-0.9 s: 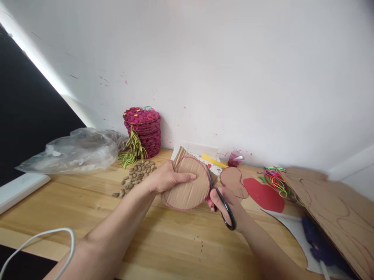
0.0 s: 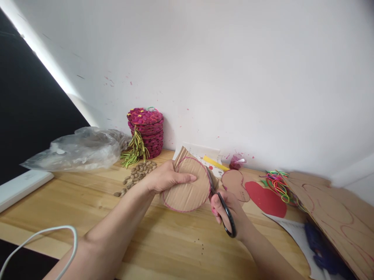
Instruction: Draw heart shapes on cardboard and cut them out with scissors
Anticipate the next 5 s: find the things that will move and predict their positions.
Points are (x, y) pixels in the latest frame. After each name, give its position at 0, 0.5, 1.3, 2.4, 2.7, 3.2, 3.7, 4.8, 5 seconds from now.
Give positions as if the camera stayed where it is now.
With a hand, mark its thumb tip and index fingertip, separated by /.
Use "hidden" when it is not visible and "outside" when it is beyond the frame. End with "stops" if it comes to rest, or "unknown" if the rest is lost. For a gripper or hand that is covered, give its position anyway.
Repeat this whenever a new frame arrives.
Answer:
black-handled scissors: (219, 202) (218, 203) (219, 203) (218, 203) (219, 202) (219, 203) (218, 203) (223, 190) (222, 192)
cardboard piece with red heart outline: (187, 183) (185, 183) (186, 187) (183, 186) (183, 189) (184, 191) (182, 191) (197, 165) (195, 167)
left hand: (197, 179)/(196, 174) (195, 180)/(195, 174) (195, 185)/(195, 178) (192, 186)/(194, 178) (193, 189)/(195, 182) (194, 192)/(196, 184) (193, 192)/(194, 185) (198, 164)/(195, 164) (200, 168)/(195, 165)
right hand: (212, 193)/(219, 209) (210, 196)/(218, 210) (209, 196)/(218, 208) (207, 198)/(219, 211) (204, 199)/(219, 209) (205, 201)/(222, 211) (204, 200)/(221, 211) (211, 185)/(220, 197) (211, 185)/(214, 200)

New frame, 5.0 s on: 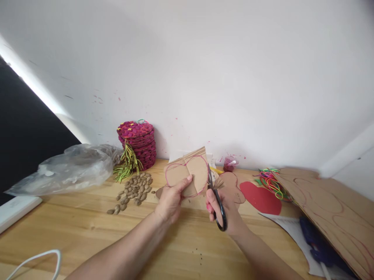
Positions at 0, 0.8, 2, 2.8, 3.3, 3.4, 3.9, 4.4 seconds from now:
cardboard piece with red heart outline: (187, 174) (182, 167) (197, 174) (187, 172) (188, 173) (188, 173) (191, 176) (191, 176)
left hand: (191, 174)/(188, 172) (187, 170)/(182, 165) (196, 180)/(195, 178) (197, 176)/(188, 169) (197, 177)/(188, 168) (197, 178)/(188, 169) (199, 180)/(190, 171) (200, 180)/(193, 173)
right hand: (204, 190)/(209, 205) (208, 189)/(202, 209) (207, 188)/(207, 199) unknown

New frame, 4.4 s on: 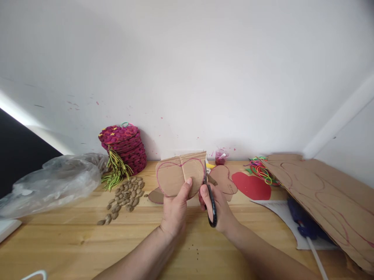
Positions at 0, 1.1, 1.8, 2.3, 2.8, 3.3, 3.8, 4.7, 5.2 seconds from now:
left hand: (189, 178)/(183, 171) (187, 176)/(180, 168) (186, 176)/(180, 168) (185, 174)/(179, 167) (184, 172)/(177, 164) (184, 172)/(178, 164) (189, 174)/(183, 165) (186, 172)/(179, 163) (183, 169)/(178, 166)

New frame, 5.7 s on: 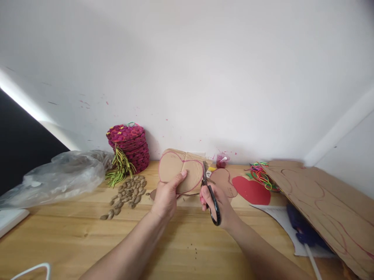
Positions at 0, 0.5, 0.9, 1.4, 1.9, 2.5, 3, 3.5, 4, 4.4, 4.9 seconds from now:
black-handled scissors: (209, 193) (209, 193) (209, 193) (202, 197) (197, 217) (195, 225) (246, 264) (229, 232) (197, 214) (211, 212) (169, 258)
cardboard piece with red heart outline: (182, 171) (182, 172) (182, 173) (174, 169) (170, 155) (144, 170) (158, 232) (152, 221) (130, 229) (36, 238) (45, 208)
thin cardboard offcut strip: hidden hidden hidden hidden hidden (166, 196) outside outside (196, 272) (174, 245) hidden
left hand: (185, 170)/(179, 163) (187, 171)/(181, 165) (186, 170)/(180, 164) (178, 165)/(173, 162) (173, 154)/(168, 148) (148, 171)/(142, 161) (170, 243)/(162, 208) (163, 236)/(154, 196) (139, 242)/(133, 209) (29, 264)/(45, 210) (41, 219)/(48, 187)
right hand: (201, 185)/(204, 199) (202, 184)/(203, 198) (201, 185)/(202, 198) (197, 191)/(196, 203) (194, 212)/(191, 223) (183, 221)/(190, 228) (206, 272)/(215, 266) (199, 253)/(202, 241) (189, 224)/(189, 221) (181, 214)/(187, 206) (133, 271)/(151, 257)

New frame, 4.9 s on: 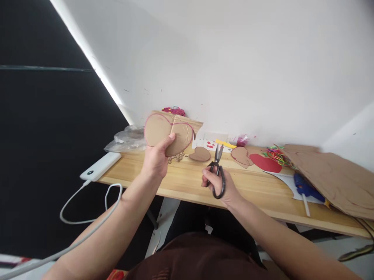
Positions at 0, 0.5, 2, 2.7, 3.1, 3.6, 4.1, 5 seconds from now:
black-handled scissors: (216, 170) (251, 143) (244, 138) (224, 152) (227, 151) stops
cardboard piece with red heart outline: (170, 133) (214, 141) (210, 143) (202, 136) (206, 139) stops
left hand: (175, 134)/(166, 127) (219, 140)/(211, 135) (214, 142)/(208, 138) (205, 135)/(198, 131) (209, 138)/(202, 134) (210, 139)/(203, 135) stops
right hand: (201, 170)/(204, 172) (237, 143)/(237, 146) (229, 139)/(233, 139) (217, 149)/(220, 158) (220, 146)/(221, 157) stops

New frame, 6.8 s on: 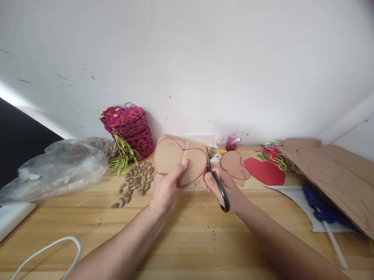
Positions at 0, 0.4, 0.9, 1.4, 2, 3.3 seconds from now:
right hand: (206, 172)/(210, 184) (206, 172)/(208, 184) (206, 171)/(210, 186) (204, 173)/(212, 186) (206, 172)/(213, 187) (206, 172)/(216, 189)

